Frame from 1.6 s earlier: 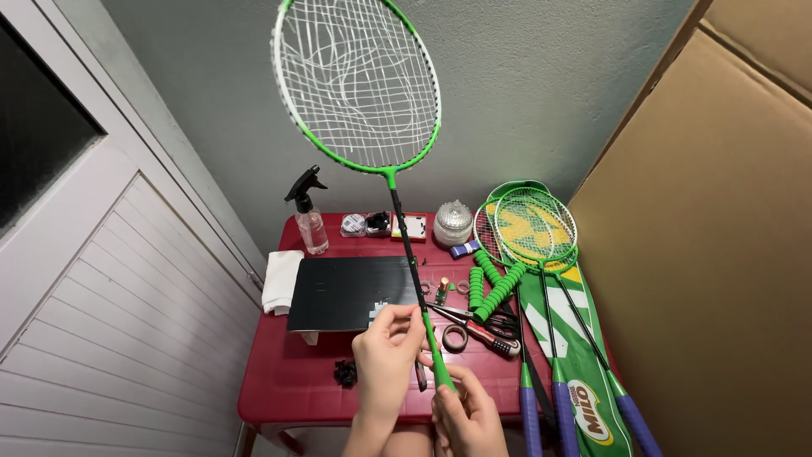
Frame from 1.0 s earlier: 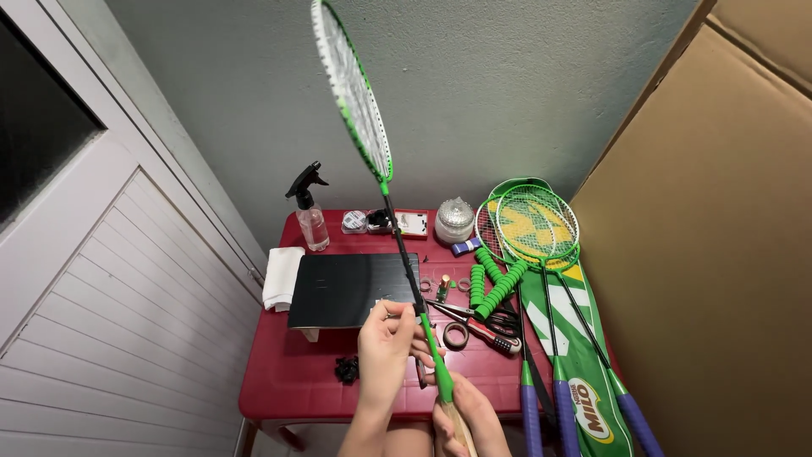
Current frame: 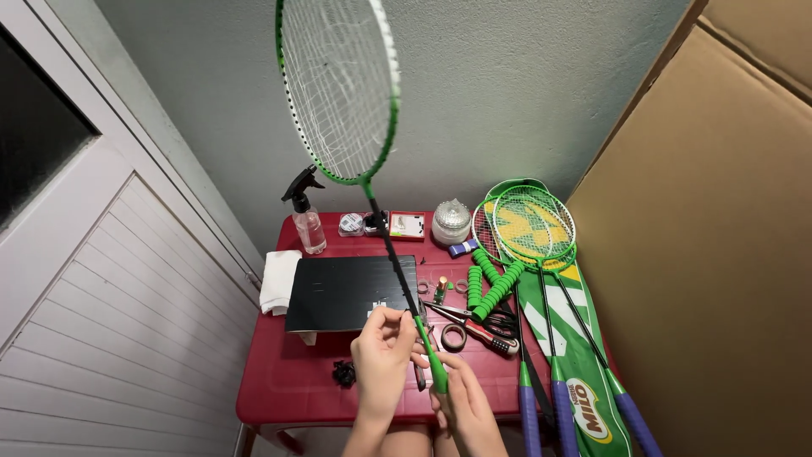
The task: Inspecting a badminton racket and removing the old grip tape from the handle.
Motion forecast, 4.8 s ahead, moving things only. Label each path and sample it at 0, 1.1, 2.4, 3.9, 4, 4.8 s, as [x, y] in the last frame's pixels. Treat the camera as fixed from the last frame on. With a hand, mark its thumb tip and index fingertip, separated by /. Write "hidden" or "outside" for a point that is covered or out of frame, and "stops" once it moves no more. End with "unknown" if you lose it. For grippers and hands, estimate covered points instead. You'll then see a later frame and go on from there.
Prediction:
green and white badminton racket: [369, 192] [376, 190] [407, 181] [404, 187] [395, 191] [395, 196]
left hand: [411, 316]/[412, 323] [416, 314]/[423, 311] [421, 322]/[428, 294] [415, 326]/[429, 301] [425, 320]/[429, 303] [417, 312]/[420, 319]
right hand: [452, 376]/[434, 356] [433, 398]/[438, 366] [457, 377]/[448, 364] [459, 380]/[443, 369] [455, 385]/[441, 372] [463, 383]/[430, 386]

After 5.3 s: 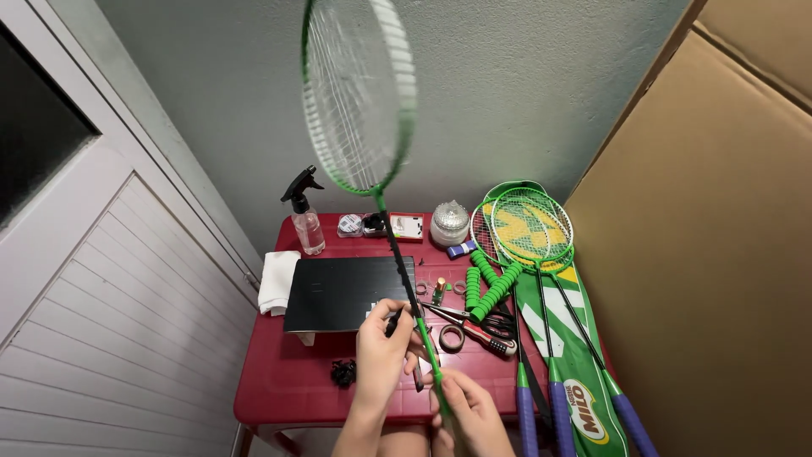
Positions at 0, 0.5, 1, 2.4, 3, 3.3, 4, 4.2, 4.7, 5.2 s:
green and white badminton racket: [381, 202] [422, 190] [419, 201] [399, 203] [430, 199] [415, 205] [452, 198] [426, 206] [409, 217] [411, 210]
black grip tape strip: [396, 321] [432, 308] [427, 326] [424, 309] [413, 321] [412, 318] [441, 316] [439, 317] [433, 310] [428, 310]
left hand: [409, 313]/[415, 313] [413, 313]/[433, 309] [440, 325]/[443, 310] [411, 311]/[424, 308] [433, 316]/[439, 310] [426, 312]/[429, 313] [418, 330]/[432, 297] [440, 326]/[434, 299] [432, 323]/[429, 319] [419, 315]/[428, 315]
right hand: [446, 381]/[427, 380] [471, 368]/[448, 383] [482, 377]/[443, 393] [451, 385]/[448, 375] [458, 368]/[437, 353] [456, 373]/[440, 375] [485, 365]/[460, 372] [470, 373]/[447, 382] [459, 368]/[442, 357] [449, 381]/[441, 373]

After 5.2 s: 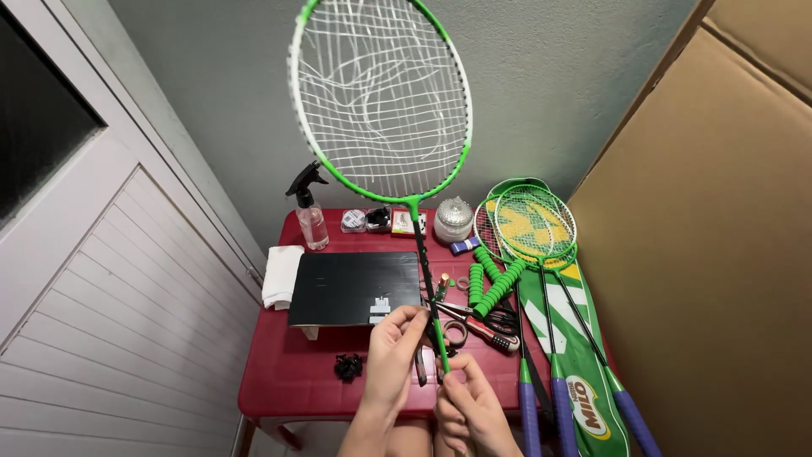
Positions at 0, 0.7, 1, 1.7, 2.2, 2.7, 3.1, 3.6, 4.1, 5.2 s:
green and white badminton racket: [415, 211] [410, 219] [436, 205] [428, 221] [421, 226] [420, 223] [409, 220] stops
left hand: [422, 316]/[431, 316] [415, 328]/[425, 308] [365, 314]/[378, 291] [439, 324]/[438, 316] [431, 319]/[432, 319] [421, 317]/[432, 319] [437, 321]/[430, 312] [431, 314]/[428, 310] [427, 309]/[421, 316] [420, 311]/[430, 302]
right hand: [451, 383]/[443, 374] [464, 379]/[442, 372] [482, 373]/[457, 366] [457, 371]/[437, 370] [454, 375]/[438, 367] [464, 375]/[439, 375] [458, 369]/[436, 366] [453, 364]/[433, 360] [440, 365]/[427, 375] [449, 369]/[424, 374]

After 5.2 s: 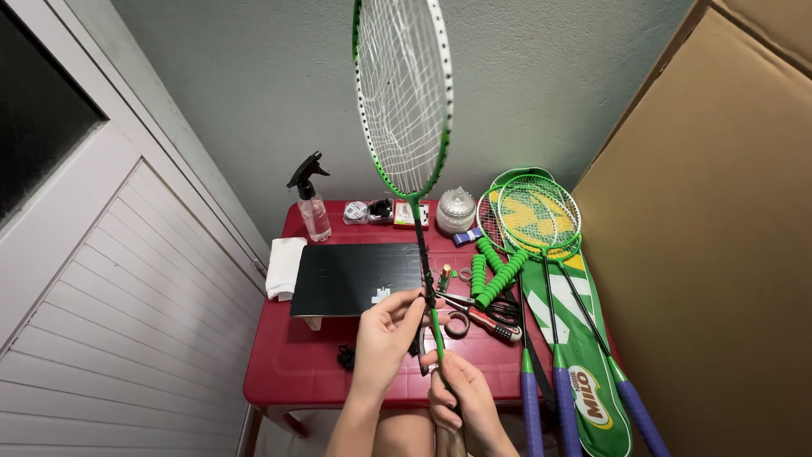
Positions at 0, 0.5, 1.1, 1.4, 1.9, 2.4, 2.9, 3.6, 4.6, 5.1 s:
green and white badminton racket: [415, 208] [421, 204] [415, 205] [436, 200] [427, 201] [412, 207] [406, 207] [411, 208] [405, 214] [456, 212]
black grip tape strip: [428, 302] [435, 299] [431, 297] [439, 296] [442, 294] [432, 298] [436, 293] [437, 294] [435, 297] [462, 308]
left hand: [420, 302]/[430, 292] [429, 308]/[432, 297] [425, 297]/[427, 291] [427, 299]/[435, 288] [437, 307]/[433, 286] [441, 310]/[429, 302] [436, 306]/[430, 287] [433, 301]/[428, 296] [437, 306]/[430, 299] [408, 292]/[404, 280]
right hand: [450, 359]/[424, 364] [459, 354]/[431, 363] [451, 351]/[434, 360] [460, 350]/[441, 363] [462, 350]/[441, 360] [459, 352]/[443, 354] [460, 350]/[453, 341] [458, 354]/[450, 345] [461, 355]/[455, 343] [480, 351]/[459, 351]

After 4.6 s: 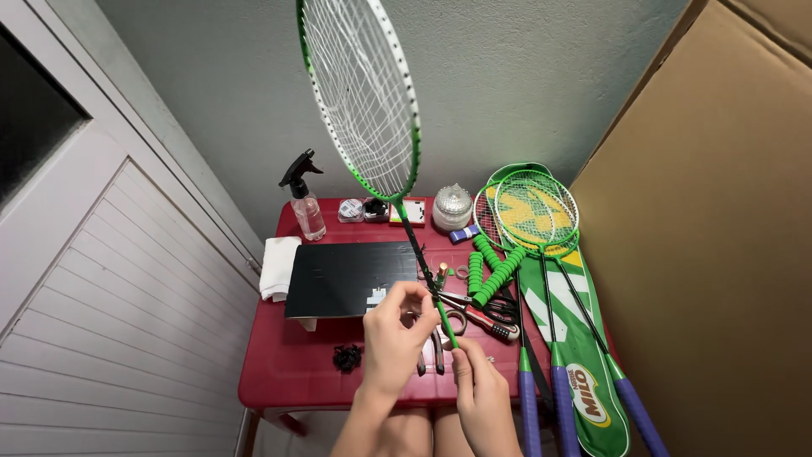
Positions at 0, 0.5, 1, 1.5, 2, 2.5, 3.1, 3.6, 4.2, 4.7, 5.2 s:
green and white badminton racket: [401, 211] [452, 208] [432, 203] [418, 200] [427, 196] [418, 197] [427, 203] [409, 207] [429, 202] [405, 215] [417, 217]
black grip tape strip: [431, 296] [459, 305] [448, 297] [436, 294] [441, 296] [435, 302] [431, 322] [424, 310] [427, 319] [420, 313] [427, 304]
left hand: [433, 304]/[426, 298] [404, 290]/[400, 279] [444, 306]/[438, 299] [432, 297]/[428, 294] [436, 303]/[431, 289] [435, 300]/[428, 298] [410, 300]/[435, 292] [422, 302]/[423, 304] [411, 304]/[432, 286] [424, 308]/[431, 307] [420, 304]/[427, 301]
right hand: [458, 353]/[452, 341] [478, 349]/[456, 349] [470, 358]/[449, 356] [460, 357]/[440, 362] [467, 354]/[444, 358] [460, 359]/[438, 367] [471, 359]/[452, 376] [451, 358]/[427, 355] [472, 350]/[449, 362] [448, 367]/[445, 361] [453, 361]/[437, 372]

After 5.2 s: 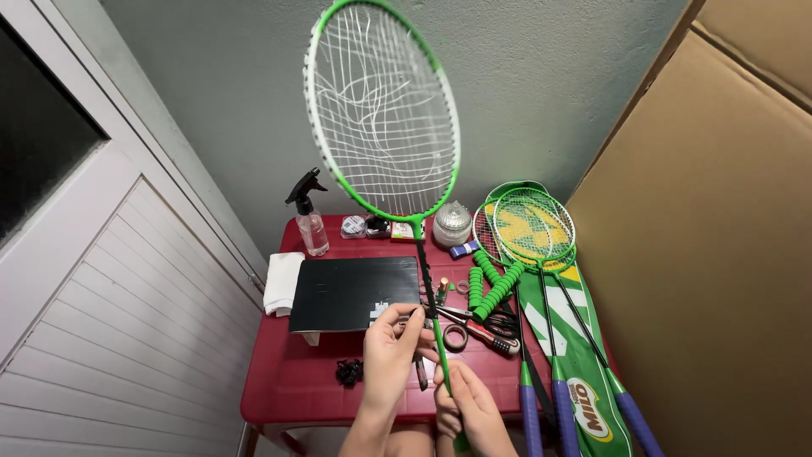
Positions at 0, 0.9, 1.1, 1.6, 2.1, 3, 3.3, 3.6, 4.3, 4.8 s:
green and white badminton racket: [417, 230] [443, 216] [433, 219] [412, 226] [406, 232] [410, 232] [419, 229] [420, 227] [437, 230] [432, 226]
black grip tape strip: [428, 315] [450, 314] [455, 313] [434, 316] [425, 320] [431, 319] [432, 312] [435, 310] [435, 315] [439, 317]
left hand: [421, 314]/[428, 312] [435, 326]/[426, 295] [448, 323]/[434, 302] [438, 315]/[432, 313] [420, 313]/[419, 318] [428, 316]/[421, 316] [423, 312]/[427, 307] [431, 318]/[434, 310] [420, 316]/[430, 315] [419, 317]/[440, 313]
right hand: [454, 372]/[439, 383] [474, 361]/[455, 366] [468, 365]/[450, 367] [458, 365]/[444, 363] [456, 375]/[440, 386] [453, 373]/[436, 375] [461, 372]/[442, 377] [463, 372]/[443, 377] [461, 367]/[440, 378] [469, 366]/[442, 374]

